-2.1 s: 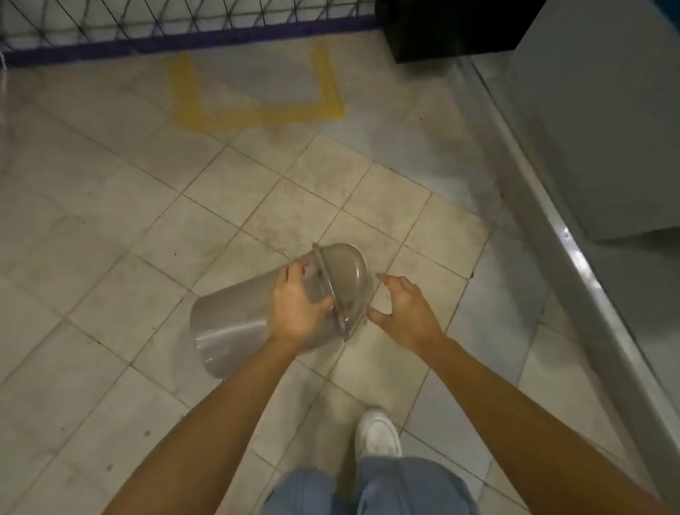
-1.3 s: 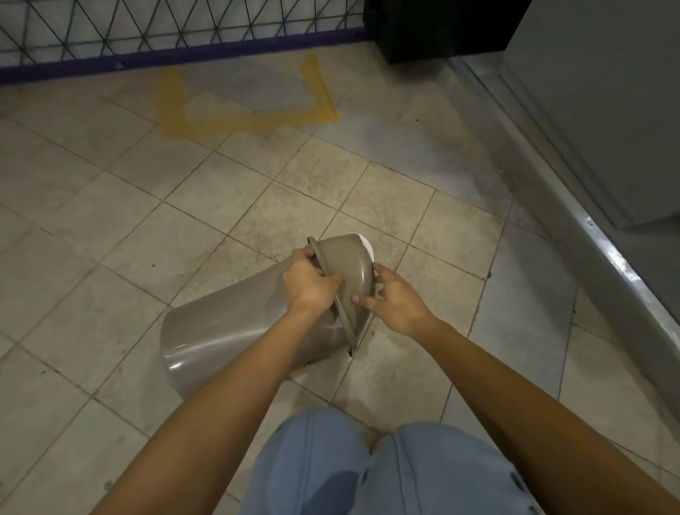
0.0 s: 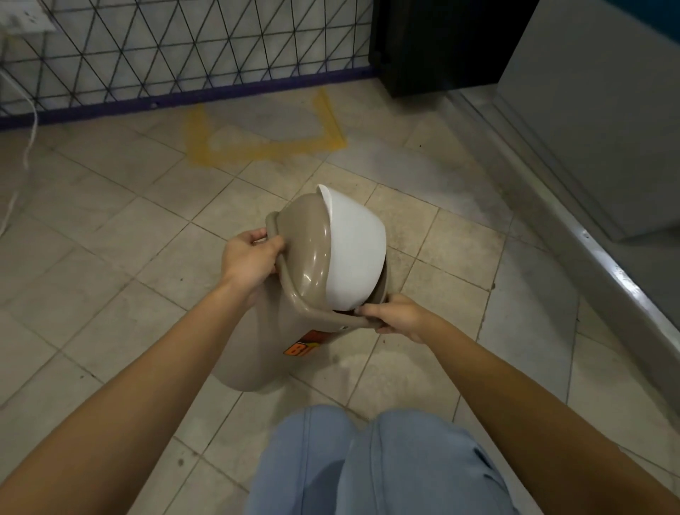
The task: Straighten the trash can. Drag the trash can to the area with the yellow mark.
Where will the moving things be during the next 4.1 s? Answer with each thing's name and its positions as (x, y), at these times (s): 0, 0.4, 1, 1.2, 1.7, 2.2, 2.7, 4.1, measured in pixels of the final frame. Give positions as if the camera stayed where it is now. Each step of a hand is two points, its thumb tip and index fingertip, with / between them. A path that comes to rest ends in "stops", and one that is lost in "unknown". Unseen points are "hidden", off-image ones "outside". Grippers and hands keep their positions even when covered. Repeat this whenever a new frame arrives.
beige trash can with white swing lid: (308, 289) (328, 269) (315, 278) (313, 283) (310, 285) (315, 275) (306, 268) (313, 165)
left hand: (282, 239)/(273, 229) (271, 248)/(271, 237) (246, 274)/(250, 254) (244, 276)/(243, 256) (237, 269)/(230, 252) (291, 320)/(243, 242) (281, 316)/(235, 243) (288, 199)/(258, 152)
right hand: (353, 310)/(365, 307) (367, 292)/(388, 277) (343, 317)/(379, 256) (341, 325)/(373, 258) (337, 332)/(376, 238) (341, 320)/(373, 224) (335, 322)/(359, 214) (339, 201)/(350, 129)

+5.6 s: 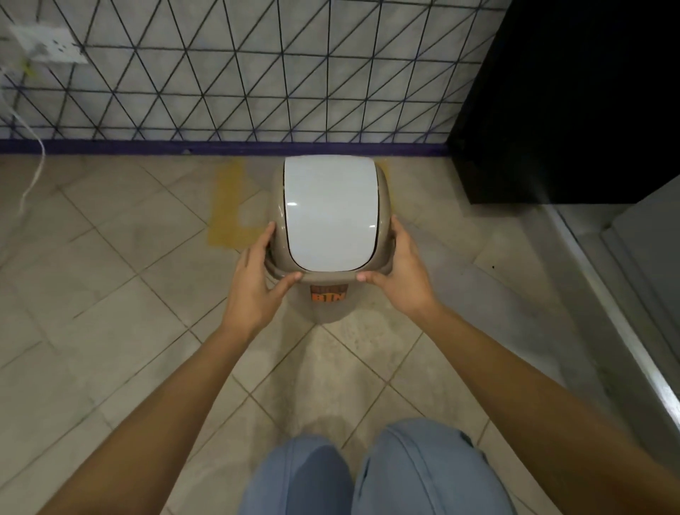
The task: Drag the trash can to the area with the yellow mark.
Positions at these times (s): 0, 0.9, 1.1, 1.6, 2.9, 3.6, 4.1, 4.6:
beige trash can with white swing lid: (329, 236) (309, 189) (305, 181) (304, 145) (299, 99) stops
left hand: (299, 271)/(268, 220) (281, 224)/(253, 175) (277, 215)/(249, 168) (273, 175)/(255, 138) (271, 123)/(262, 91) (277, 114)/(258, 87) (281, 114)/(259, 97) (279, 116)/(261, 97)
right hand: (354, 276)/(391, 215) (332, 226)/(364, 183) (329, 217)/(360, 172) (329, 179)/(354, 135) (327, 126)/(342, 91) (323, 118)/(345, 87) (329, 118)/(348, 102) (327, 119)/(347, 101)

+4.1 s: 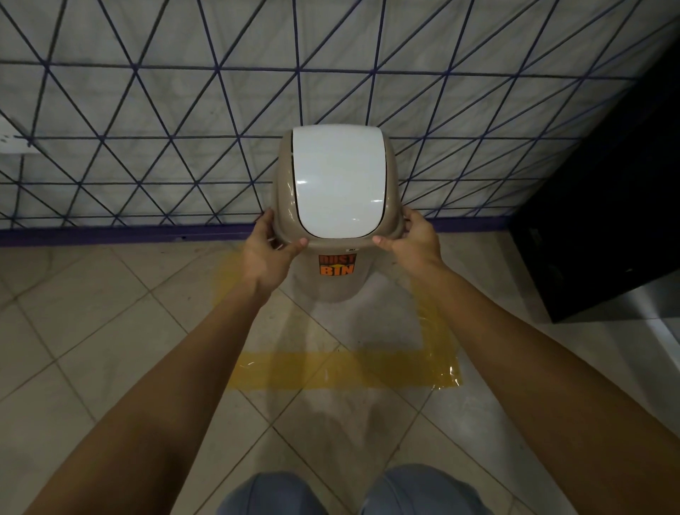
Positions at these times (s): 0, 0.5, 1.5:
left hand: (304, 239)/(272, 208) (301, 243)/(275, 210) (302, 243)/(279, 193)
right hand: (371, 238)/(396, 207) (369, 241)/(394, 207) (365, 241)/(394, 185)

